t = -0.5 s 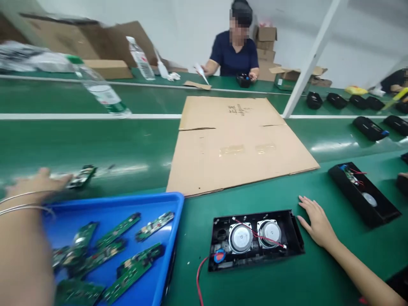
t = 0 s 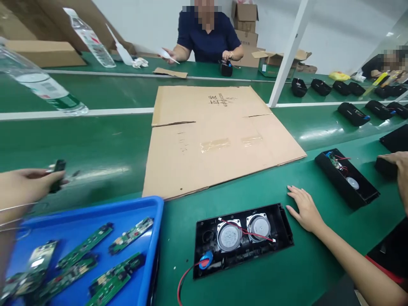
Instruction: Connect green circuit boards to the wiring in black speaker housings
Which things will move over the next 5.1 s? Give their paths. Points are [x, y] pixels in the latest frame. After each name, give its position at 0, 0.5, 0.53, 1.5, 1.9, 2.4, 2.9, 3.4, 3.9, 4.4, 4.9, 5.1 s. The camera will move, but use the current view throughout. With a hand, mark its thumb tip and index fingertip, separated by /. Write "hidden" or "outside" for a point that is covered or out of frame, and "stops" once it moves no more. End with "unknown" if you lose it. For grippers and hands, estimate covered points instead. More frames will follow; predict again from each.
green circuit board: [64, 267] outside outside [169, 289] [162, 294] [169, 291] [173, 297] outside [211, 283] [230, 258] stops
right hand: [289, 205]/[286, 197] [231, 286]/[216, 295] outside [171, 303]/outside [194, 269]/[175, 279] [180, 283]/[180, 297] [184, 285]/[185, 303] [188, 290]/[192, 304] [272, 232]/[278, 237] [265, 226]/[269, 235] [247, 247]/[245, 257] [243, 247]/[242, 256]

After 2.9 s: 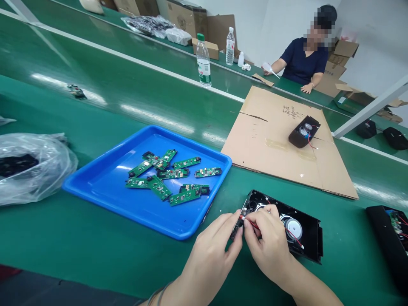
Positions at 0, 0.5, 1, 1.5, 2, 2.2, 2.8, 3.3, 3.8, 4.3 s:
green circuit board: [238, 223] [243, 239] [258, 235] [268, 231] [267, 230] [267, 231] [269, 233] [270, 233] [271, 238] [272, 237]
left hand: [239, 227]/[250, 215] [242, 232]/[259, 220] unknown
right hand: [249, 219]/[245, 231] [256, 223]/[253, 234] [299, 242]/[304, 250] [297, 232]/[297, 241] [285, 233]/[280, 239] [281, 231]/[276, 237] [282, 233]/[277, 242] [282, 232]/[277, 242] [279, 234]/[273, 232] [279, 232]/[274, 233]

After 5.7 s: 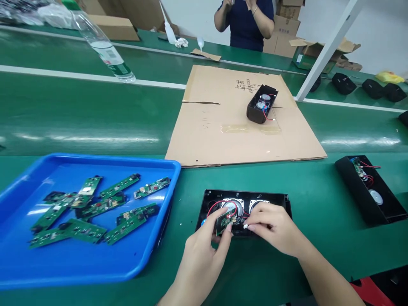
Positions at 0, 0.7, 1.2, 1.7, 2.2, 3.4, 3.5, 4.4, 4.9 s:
black speaker housing: [245, 213] [245, 213] [245, 213] [245, 213] [242, 215] [385, 197] [375, 194] stops
black speaker housing: [262, 104] [262, 104] [262, 104] [262, 104] [262, 104] [268, 103] [268, 103] [244, 205] [242, 206]
green circuit board: [226, 221] [224, 225] [228, 223] [230, 230] [229, 226] [381, 188] [381, 188] hidden hidden
left hand: [229, 227]/[230, 211] [233, 228]/[236, 214] [232, 227]/[237, 215] [232, 230]/[242, 219] [234, 228]/[240, 215] [271, 120]/[251, 101] [270, 116]/[250, 100] [207, 226]/[208, 180] [114, 221]/[127, 204]
right hand: [249, 222]/[244, 227] [247, 223]/[245, 231] [245, 228]/[242, 230] [244, 223]/[240, 211] [249, 243]/[247, 198] [368, 207]/[386, 193] [350, 213]/[361, 198] [297, 217]/[292, 204] [166, 242]/[153, 242]

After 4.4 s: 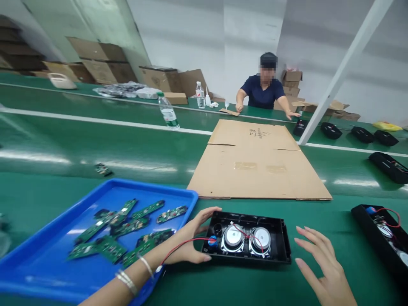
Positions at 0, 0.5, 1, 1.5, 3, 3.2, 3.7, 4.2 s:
green circuit board: [171, 214] [171, 214] [170, 215] [155, 234] [175, 246] [177, 247] [182, 248] [189, 261]
left hand: [212, 258]/[218, 211] [138, 243]/[149, 230] [164, 221]/[171, 210] [161, 242]/[154, 244] [179, 256]/[194, 236] [183, 257]/[195, 239] [191, 267]/[194, 251] [201, 271]/[204, 253]
right hand: [298, 259]/[293, 243] [175, 269]/[164, 268] [178, 274]/[156, 283] [169, 277]/[166, 286] [191, 241]/[189, 245] [192, 239]/[193, 245] [190, 247]/[190, 252] [250, 228]/[239, 228]

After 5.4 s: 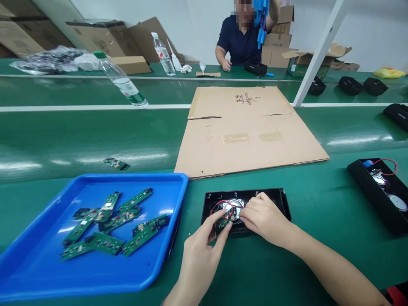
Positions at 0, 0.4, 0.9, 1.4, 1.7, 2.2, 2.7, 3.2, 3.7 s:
green circuit board: [226, 218] [227, 220] [226, 227] [224, 228] [223, 224] [223, 221] [227, 222] [228, 226] [229, 226]
left hand: [228, 224]/[226, 213] [230, 227]/[229, 215] [229, 229]/[235, 219] [227, 230]/[234, 222] [224, 231]/[225, 219] [226, 223]/[223, 214] [229, 225]/[229, 215] [229, 228]/[236, 218] [232, 227]/[234, 217]
right hand: [239, 216]/[242, 221] [239, 216]/[241, 222] [238, 218]/[240, 222] [235, 217]/[233, 215] [238, 214]/[232, 209] [243, 214]/[242, 219] [242, 216]/[242, 221] [238, 219]/[237, 210] [251, 220]/[244, 200]

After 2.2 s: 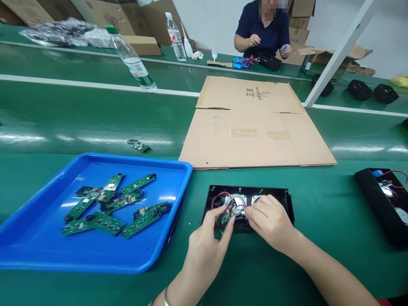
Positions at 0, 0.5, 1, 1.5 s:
green circuit board: [226, 215] [231, 217] [231, 222] [232, 221]
left hand: [230, 218]/[227, 208] [232, 220]/[233, 210] [232, 223]/[240, 214] [235, 223]/[238, 213]
right hand: [248, 211]/[245, 216] [246, 213]/[245, 217] [242, 215]/[241, 206] [254, 218]/[249, 197]

